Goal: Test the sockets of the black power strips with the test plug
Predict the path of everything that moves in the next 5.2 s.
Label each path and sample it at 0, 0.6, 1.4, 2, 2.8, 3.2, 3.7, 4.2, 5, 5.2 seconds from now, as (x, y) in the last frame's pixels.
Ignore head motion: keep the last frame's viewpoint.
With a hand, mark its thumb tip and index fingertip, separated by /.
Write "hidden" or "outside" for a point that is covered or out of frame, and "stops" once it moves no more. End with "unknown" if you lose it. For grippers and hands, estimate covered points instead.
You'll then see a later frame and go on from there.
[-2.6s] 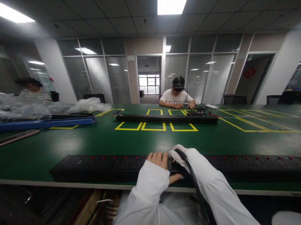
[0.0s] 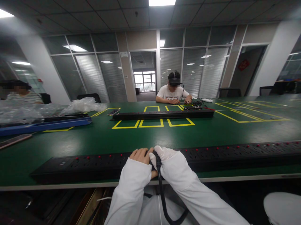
right hand: (154, 161)/(159, 152) (153, 160)/(158, 151) (153, 160)/(158, 151) (153, 152)/(157, 152) (152, 160)/(158, 151) stops

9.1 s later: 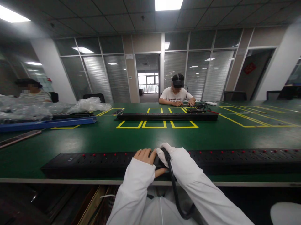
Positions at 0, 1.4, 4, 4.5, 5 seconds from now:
long black power strip with red lights: (204, 161) (204, 154) hidden hidden (186, 140)
black test plug with cable: (165, 153) (172, 158) hidden hidden (173, 144)
left hand: (164, 168)/(157, 151) (153, 155)/(156, 148) unknown
right hand: (159, 153)/(161, 150) (170, 155)/(170, 153) unknown

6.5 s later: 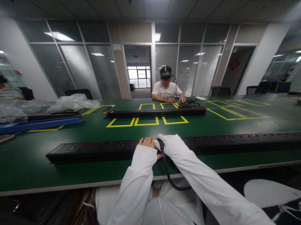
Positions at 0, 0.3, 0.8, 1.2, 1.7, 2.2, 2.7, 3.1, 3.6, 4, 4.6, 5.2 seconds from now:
long black power strip with red lights: (194, 145) (193, 144) (193, 145) (192, 144) (193, 144) (200, 144) (198, 143) (199, 144) (199, 144) (198, 144) (186, 147) (183, 147)
black test plug with cable: (160, 144) (160, 142) (161, 143) (161, 142) (162, 141) (178, 134) (174, 136) (170, 140) (170, 141) (171, 143) (155, 146) (154, 147)
left hand: (161, 152)/(156, 137) (160, 152)/(156, 138) (159, 151)/(156, 137) (161, 152)/(156, 136) (162, 151)/(156, 138) (165, 151)/(157, 137) (166, 150)/(157, 136) (171, 150)/(163, 136) (170, 151)/(163, 138) (168, 151)/(163, 137) (151, 154)/(151, 140) (151, 156)/(149, 140)

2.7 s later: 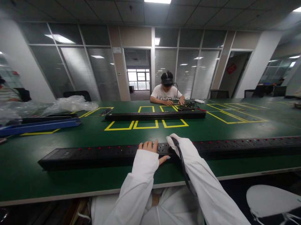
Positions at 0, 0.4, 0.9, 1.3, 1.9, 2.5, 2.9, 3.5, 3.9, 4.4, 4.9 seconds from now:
long black power strip with red lights: (200, 149) (201, 149) (201, 149) (200, 149) (188, 152) (185, 152) stops
black test plug with cable: (174, 141) (170, 145) (171, 146) (171, 148) (155, 152) stops
left hand: (166, 156)/(157, 140) (172, 156)/(163, 141) (170, 156)/(163, 143) (168, 157)/(164, 142) (151, 160)/(150, 145) (151, 162)/(149, 145) stops
right hand: (168, 137)/(169, 140) (166, 141)/(169, 143) (166, 142)/(169, 144) (166, 143)/(168, 145) (154, 152)/(158, 146) (150, 154)/(155, 147) (151, 154)/(156, 147) (153, 147)/(154, 149) stops

